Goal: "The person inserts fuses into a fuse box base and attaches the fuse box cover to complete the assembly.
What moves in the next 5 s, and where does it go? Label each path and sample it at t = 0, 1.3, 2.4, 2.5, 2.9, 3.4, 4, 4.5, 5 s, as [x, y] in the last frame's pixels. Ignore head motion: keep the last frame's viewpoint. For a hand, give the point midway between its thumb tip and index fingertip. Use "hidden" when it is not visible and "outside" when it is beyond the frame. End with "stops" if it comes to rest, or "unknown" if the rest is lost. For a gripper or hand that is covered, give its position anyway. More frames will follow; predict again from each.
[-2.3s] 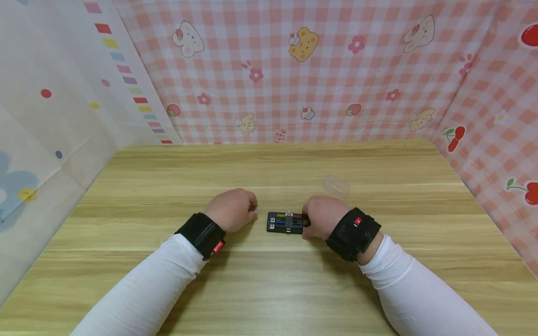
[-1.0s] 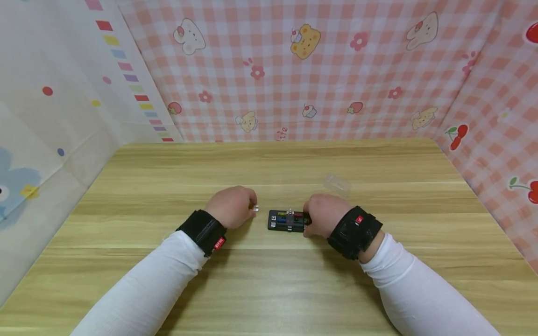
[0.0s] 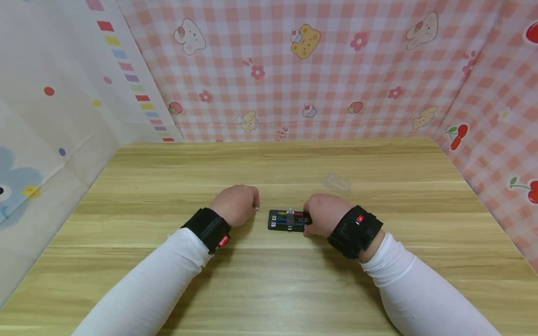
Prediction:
black fuse box base: [290, 220] [294, 223] [299, 224] stops
small amber blade fuse: [256, 208] [295, 216] hidden hidden hidden hidden hidden hidden hidden
left hand: [254, 207] [293, 214] [297, 218] stops

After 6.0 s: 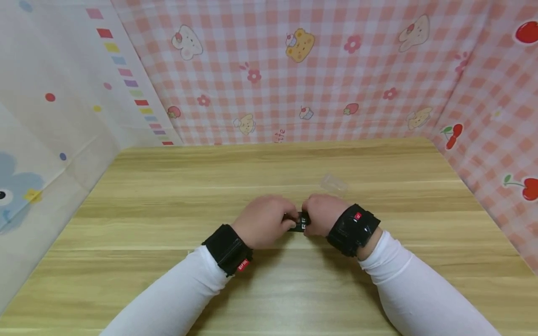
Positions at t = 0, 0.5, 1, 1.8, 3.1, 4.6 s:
left hand: [293, 220] [273, 216] stops
right hand: [304, 225] [302, 224] [299, 224] [298, 224] [301, 212] [331, 179]

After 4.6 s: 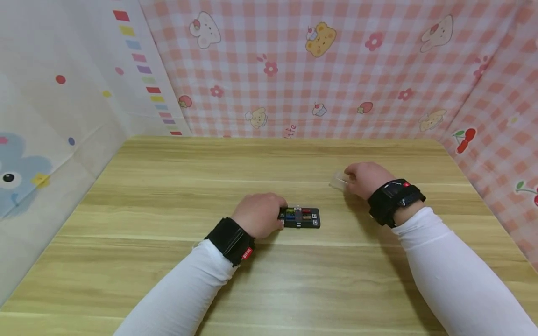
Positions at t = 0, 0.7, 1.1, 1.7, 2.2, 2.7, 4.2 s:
clear plastic fuse box cover: [340, 182] [323, 187] [313, 193] [297, 209] [297, 211] [295, 212] [296, 215]
right hand: [343, 178] [325, 184] [312, 193] [297, 206] [296, 208] [296, 210] [297, 215]

